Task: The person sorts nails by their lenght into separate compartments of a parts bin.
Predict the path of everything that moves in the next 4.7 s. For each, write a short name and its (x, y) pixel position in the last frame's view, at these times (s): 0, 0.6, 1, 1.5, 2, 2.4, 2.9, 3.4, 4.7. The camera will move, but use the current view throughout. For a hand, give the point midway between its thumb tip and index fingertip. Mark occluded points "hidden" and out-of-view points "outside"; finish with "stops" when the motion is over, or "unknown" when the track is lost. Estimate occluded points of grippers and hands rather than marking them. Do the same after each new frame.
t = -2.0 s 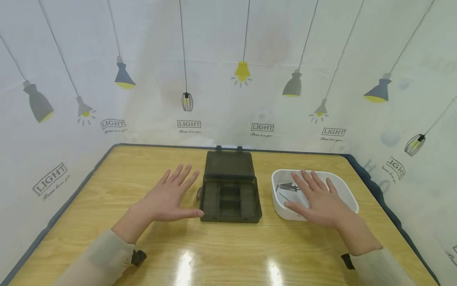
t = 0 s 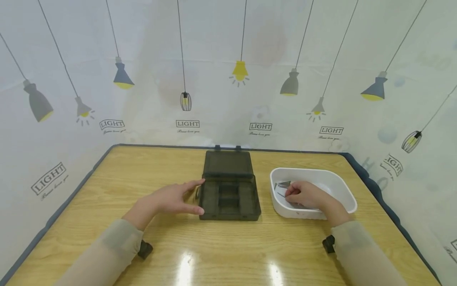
long metal nail: (283, 195) (284, 196) (287, 188) (279, 178) (254, 176) (234, 181) (221, 189) (213, 198) hidden
right hand: (284, 197) (285, 197) (287, 190) (277, 175) (254, 175) (235, 180) (223, 189) (217, 193) (286, 184)

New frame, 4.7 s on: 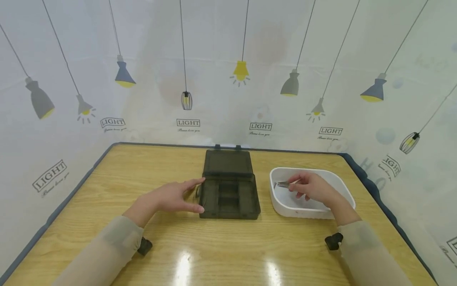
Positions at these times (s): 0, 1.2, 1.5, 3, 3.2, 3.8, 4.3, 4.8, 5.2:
long metal nail: hidden hidden hidden (288, 171) (286, 172) (277, 173) (260, 172) (246, 177) (235, 180)
right hand: (286, 184) (286, 191) (287, 191) (286, 175) (284, 175) (275, 176) (259, 176) (244, 180) (235, 182)

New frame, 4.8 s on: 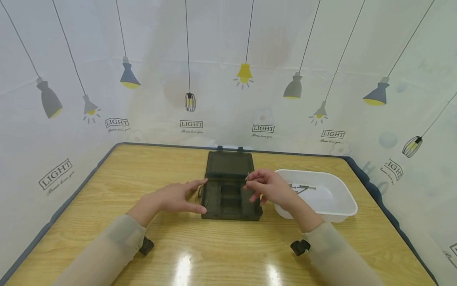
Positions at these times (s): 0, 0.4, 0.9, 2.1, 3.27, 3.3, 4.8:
long metal nail: (248, 179) (237, 181) (226, 188) (216, 198) hidden hidden hidden
right hand: (247, 181) (237, 183) (226, 188) (236, 186) (292, 188) (293, 189) (298, 194)

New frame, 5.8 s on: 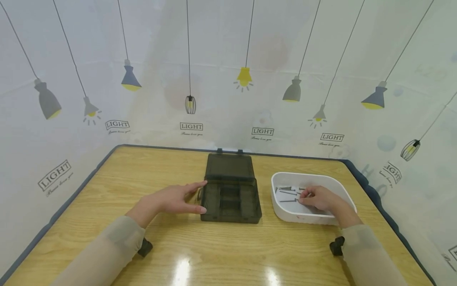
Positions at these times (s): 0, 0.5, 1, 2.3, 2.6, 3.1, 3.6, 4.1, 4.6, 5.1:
long metal nail: (299, 196) (299, 193) (291, 186) (249, 193) (240, 194) (228, 195) (222, 198) (219, 200) (214, 207) hidden
right hand: (298, 198) (296, 195) (288, 186) (249, 191) (240, 192) (228, 192) (223, 192) (221, 193) (231, 192) (264, 187)

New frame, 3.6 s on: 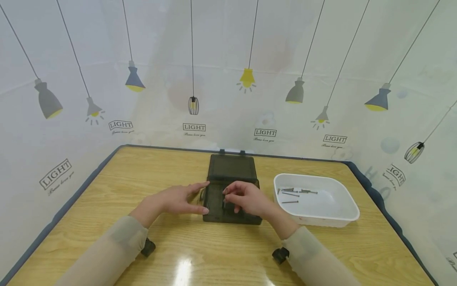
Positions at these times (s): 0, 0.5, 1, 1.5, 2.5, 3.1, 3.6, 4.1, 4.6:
long metal nail: (224, 199) (221, 200) (216, 207) hidden hidden hidden hidden hidden hidden
long metal nail: (290, 202) (290, 202) (290, 202) (290, 202) (290, 202) (288, 203) (289, 202) (289, 196) (292, 187)
right hand: (226, 193) (223, 194) (233, 193) (266, 188) (288, 199) (290, 201) (291, 200) (291, 197) (290, 190)

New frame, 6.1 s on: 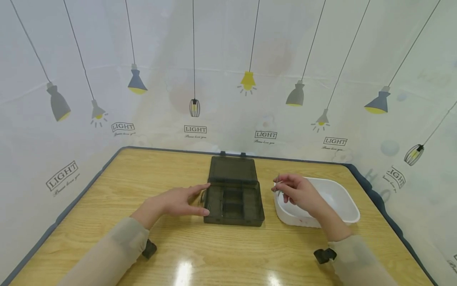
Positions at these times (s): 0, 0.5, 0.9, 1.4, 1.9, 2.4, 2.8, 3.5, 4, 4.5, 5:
long metal nail: (276, 182) (259, 187) (247, 188) (236, 188) (226, 193) (218, 203) (218, 203) hidden hidden hidden hidden
right hand: (273, 182) (258, 184) (246, 186) (235, 185) (227, 189) (223, 195) (234, 194) (281, 185) (290, 193) (290, 197) (291, 200)

